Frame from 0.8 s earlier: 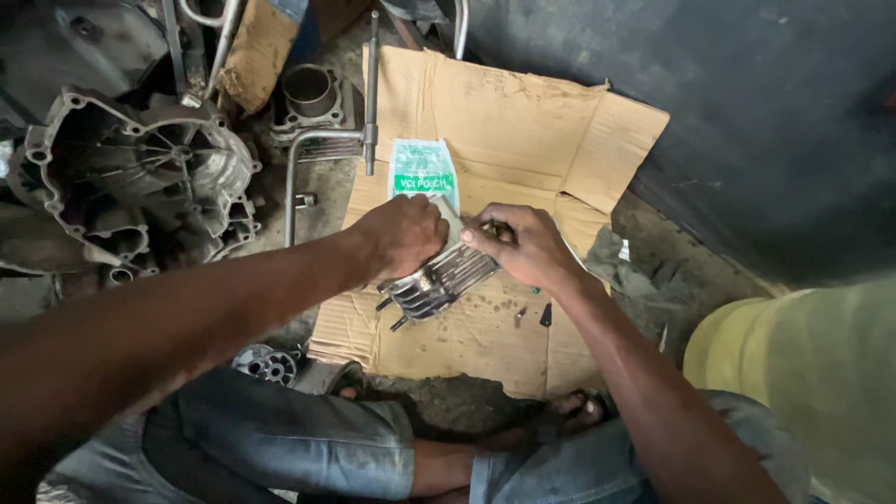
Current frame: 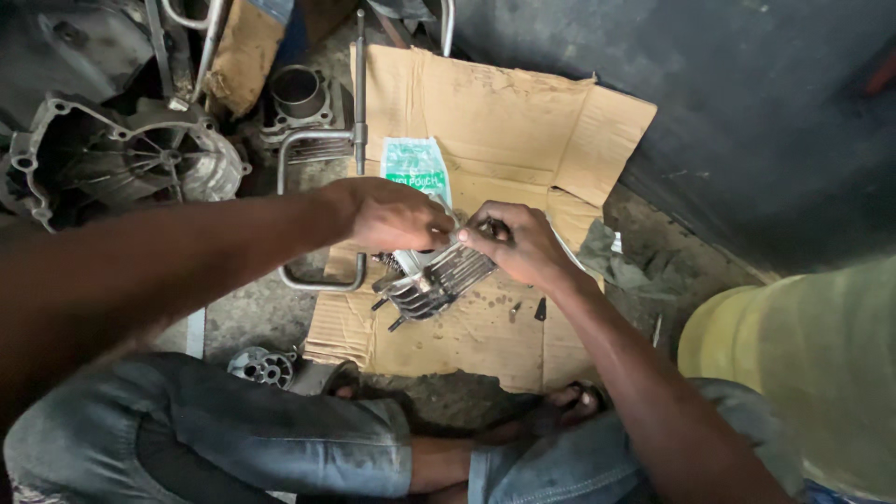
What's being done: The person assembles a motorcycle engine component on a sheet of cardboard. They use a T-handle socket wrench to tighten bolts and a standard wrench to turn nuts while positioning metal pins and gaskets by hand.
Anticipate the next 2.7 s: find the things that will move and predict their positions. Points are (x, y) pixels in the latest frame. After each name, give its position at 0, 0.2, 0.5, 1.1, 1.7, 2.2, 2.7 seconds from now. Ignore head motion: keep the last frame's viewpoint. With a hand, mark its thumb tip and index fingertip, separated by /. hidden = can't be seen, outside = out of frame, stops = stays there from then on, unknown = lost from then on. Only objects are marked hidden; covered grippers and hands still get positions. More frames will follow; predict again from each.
left hand: (429, 244)/(444, 240) (418, 240)/(440, 240) (408, 234)/(436, 234) (401, 237)/(405, 222) (386, 253)/(386, 265) (383, 250)/(390, 258) (376, 250)/(384, 253)
right hand: (461, 239)/(472, 235) (461, 240)/(472, 238) (461, 241)/(476, 239) (479, 267)/(482, 252) (473, 238)/(481, 241) (477, 243)/(485, 243) (492, 204)/(480, 192)

